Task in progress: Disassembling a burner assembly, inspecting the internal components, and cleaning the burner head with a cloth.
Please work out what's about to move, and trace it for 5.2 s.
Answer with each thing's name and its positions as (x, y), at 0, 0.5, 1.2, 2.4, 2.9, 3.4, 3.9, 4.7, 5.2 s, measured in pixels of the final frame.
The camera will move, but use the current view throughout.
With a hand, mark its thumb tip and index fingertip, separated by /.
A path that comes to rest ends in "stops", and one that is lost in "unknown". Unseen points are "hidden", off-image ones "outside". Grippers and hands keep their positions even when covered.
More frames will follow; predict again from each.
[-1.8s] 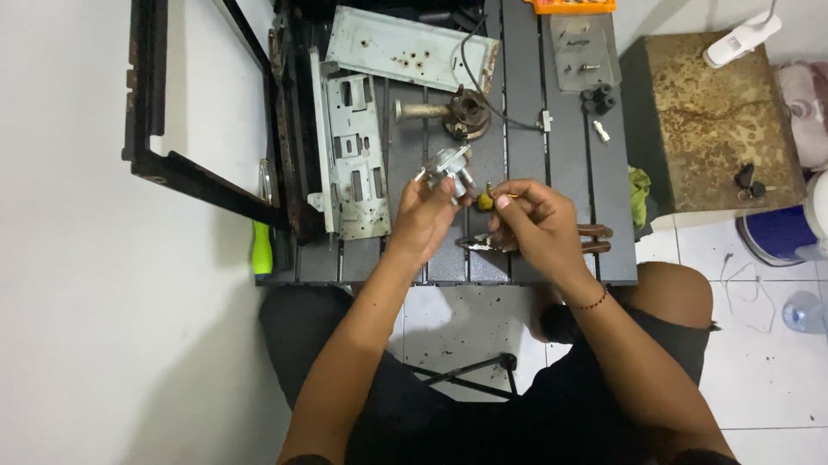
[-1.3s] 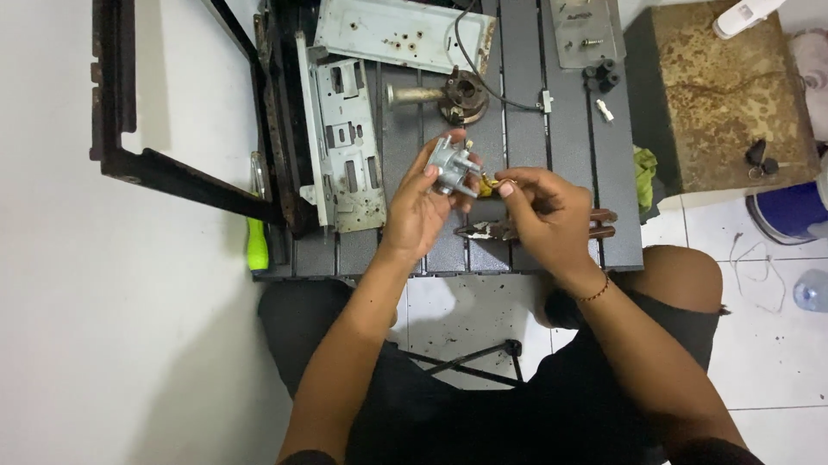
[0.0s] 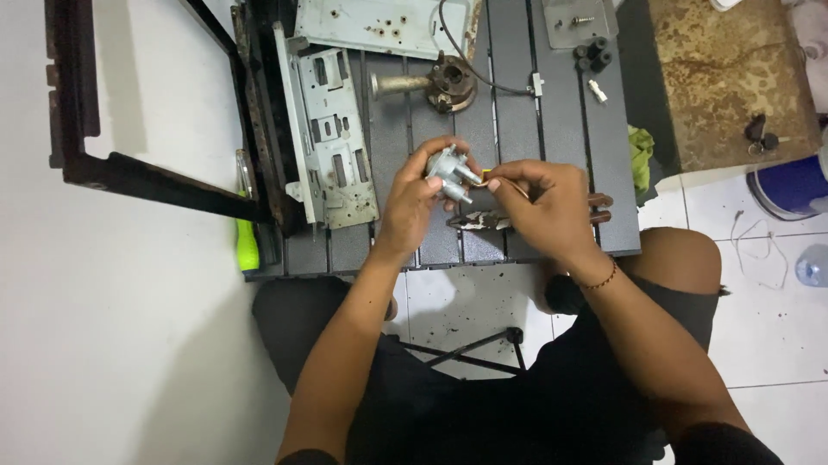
silver gas valve: (449, 172) (450, 169) (453, 180) (416, 149) (414, 151) (412, 149) stops
bent copper tube: (492, 181) (497, 173) (504, 178) (482, 144) (468, 176) (465, 185) (479, 141) (463, 187) (464, 186)
left hand: (440, 184)/(464, 146) (436, 177)/(462, 145) (447, 189)/(465, 156) (408, 145)/(422, 127) (400, 149)/(418, 121) (394, 154)/(423, 118) (398, 154)/(415, 118) stops
right hand: (489, 179)/(486, 175) (489, 175)/(485, 170) (486, 192)/(483, 182) (496, 166)/(490, 152) (491, 173)/(491, 184) (481, 186)/(486, 173) (495, 207)/(510, 118) (490, 191)/(478, 166) (474, 193)/(485, 152)

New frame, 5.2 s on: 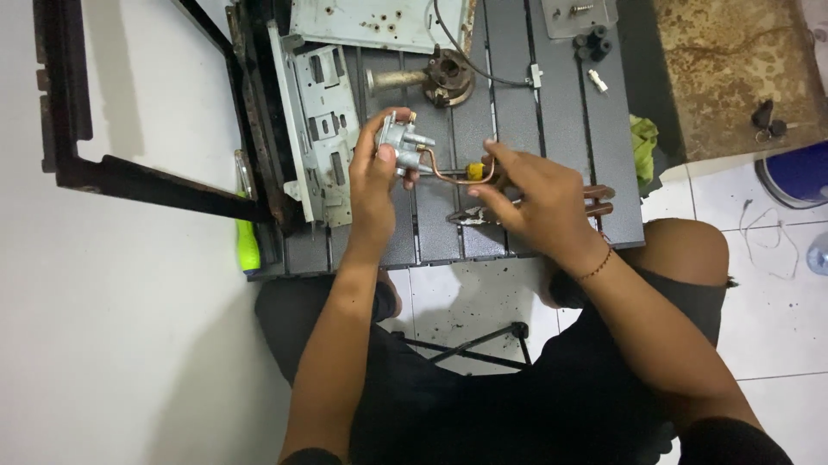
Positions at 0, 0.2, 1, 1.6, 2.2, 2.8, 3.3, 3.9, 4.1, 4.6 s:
silver gas valve: (402, 145) (404, 145) (423, 153) (423, 140) (435, 156) (516, 177) (472, 161) (439, 168) (433, 161) (437, 168)
bent copper tube: (462, 181) (463, 180) (475, 171) (478, 170) (451, 194) (487, 175) (520, 158) (486, 166) (480, 160) (485, 172)
left hand: (387, 150)/(405, 112) (391, 154)/(406, 112) (414, 156)/(430, 130) (417, 158)/(407, 115) (423, 160)/(439, 134) (400, 137)/(416, 142) (409, 152)/(441, 149) (450, 179)/(458, 147) (448, 167)/(452, 145) (446, 157)/(448, 160)
right hand: (472, 188)/(483, 146) (476, 185)/(483, 159) (502, 157)/(505, 167) (514, 145)/(487, 164) (451, 203)/(430, 197) (511, 173)/(491, 177) (534, 161)/(520, 164) (490, 171)/(489, 167) (479, 169)/(476, 173) (484, 173)/(481, 175)

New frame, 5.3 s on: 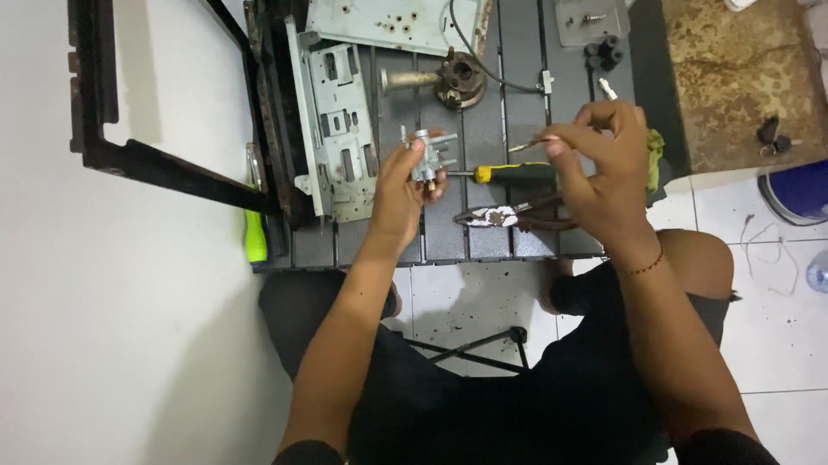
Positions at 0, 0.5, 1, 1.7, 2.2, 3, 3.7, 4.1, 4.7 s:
silver gas valve: (426, 155) (438, 155) (437, 154) (452, 170) (450, 169) (463, 174) (467, 187) (460, 174) (480, 167)
bent copper tube: (533, 142) (555, 151) (529, 143) (497, 167) (495, 170) (499, 178) (494, 179) (490, 179) (533, 171)
left hand: (419, 142)/(442, 136) (430, 142)/(437, 153) (439, 153)/(446, 139) (474, 197)/(469, 149) (474, 196)/(466, 146) (487, 198)/(467, 148) (477, 190)/(465, 154) (486, 190)/(463, 149) (480, 183)/(473, 135)
right hand: (549, 140)/(541, 136) (537, 147)/(537, 155) (509, 162)/(506, 169) (502, 168)/(498, 170) (499, 175)/(491, 174) (504, 184)/(495, 171) (497, 185)/(489, 175) (495, 183)/(489, 172) (471, 194)/(492, 123)

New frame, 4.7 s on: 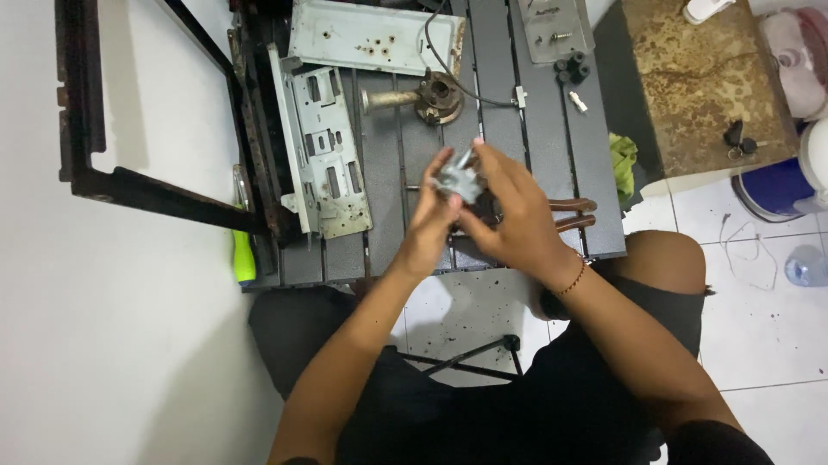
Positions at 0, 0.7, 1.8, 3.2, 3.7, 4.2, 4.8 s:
silver gas valve: (459, 180) (585, 127) (472, 187) (473, 205) (456, 189) (462, 193) (452, 173)
bent copper tube: (510, 182) (559, 170) hidden (517, 200) (469, 156) (446, 150) (423, 150)
left hand: (459, 194)/(452, 149) (486, 228)/(492, 188) (477, 203)/(475, 162) (481, 223)/(479, 179) (471, 210)/(448, 164) (468, 221)/(462, 162) (469, 199)/(439, 155)
right hand: (453, 206)/(468, 138) (569, 128)/(575, 116) (478, 185)/(471, 169) (474, 190)/(464, 215) (485, 181)/(465, 186) (488, 177)/(464, 193) (478, 180)/(459, 154)

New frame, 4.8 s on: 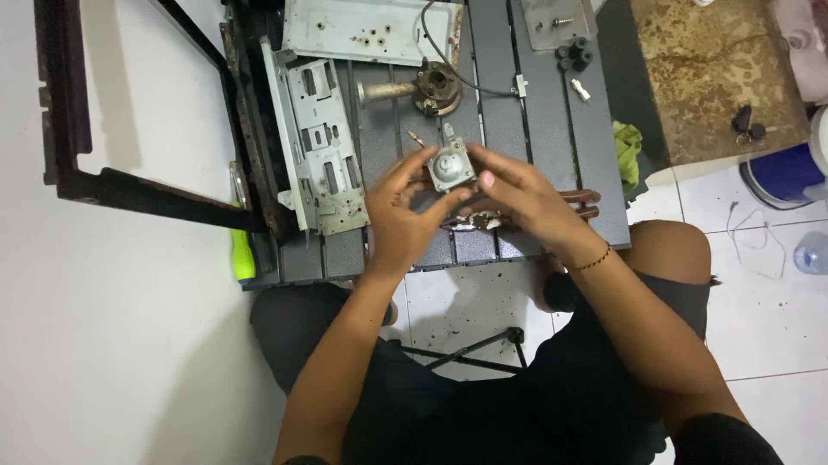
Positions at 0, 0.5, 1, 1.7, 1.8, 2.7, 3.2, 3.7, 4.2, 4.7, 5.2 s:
silver gas valve: (450, 165) (459, 172) (486, 169) (491, 153) (494, 149) (485, 177) (498, 164) (504, 6) outside outside (488, 7)
bent copper tube: (419, 142) (417, 146) (436, 152) (446, 173) (448, 175) (439, 167) (452, 140) (462, 77) (472, 23) outside outside
left hand: (467, 192)/(436, 147) (475, 199)/(442, 156) (434, 169)/(449, 148) (460, 183)/(463, 174) (464, 187)/(465, 179) (445, 172)/(450, 158) (451, 181)/(437, 132) (478, 220)/(482, 189) (482, 234)/(490, 202) (476, 225)/(483, 194) (424, 163)/(426, 157)
right hand: (476, 172)/(457, 146) (481, 173)/(459, 150) (507, 158)/(463, 173) (496, 153)/(483, 157) (493, 151)/(489, 158) (486, 181)/(473, 162) (492, 171)/(498, 148) (475, 20)/(503, 1) (471, 2)/(502, 12) outside (435, 127)/(411, 62)

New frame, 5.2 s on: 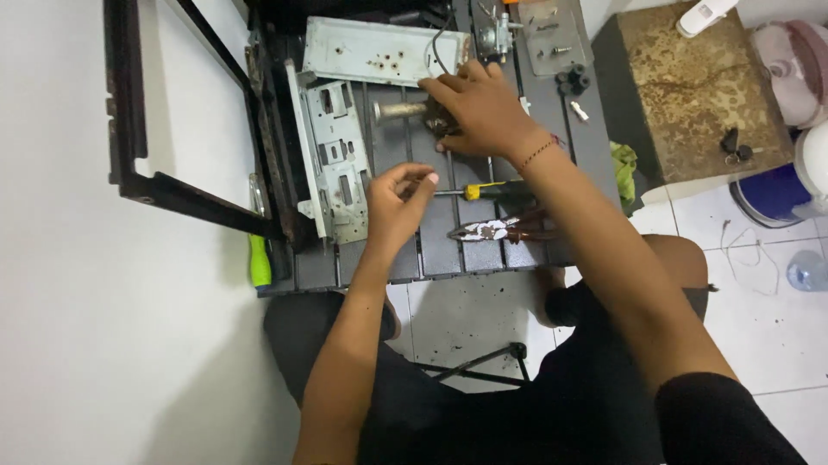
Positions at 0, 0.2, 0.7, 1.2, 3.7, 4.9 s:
rusty burner head with stem: (436, 114) (431, 112) (433, 185) (424, 189) (388, 179) (439, 211)
green cloth: (624, 171) (624, 171) (624, 171) (624, 171) (684, 204) (513, 235)
left hand: (435, 177)/(437, 172) (424, 170)/(426, 167) (403, 165)/(439, 138) (402, 178)/(444, 168) (367, 167)/(407, 163) (397, 198)/(446, 201)
right hand: (443, 145)/(423, 85) (429, 147)/(422, 89) (452, 164)/(427, 162) (652, 116)/(649, 108) (719, 162)/(745, 101) (455, 230)/(448, 201)

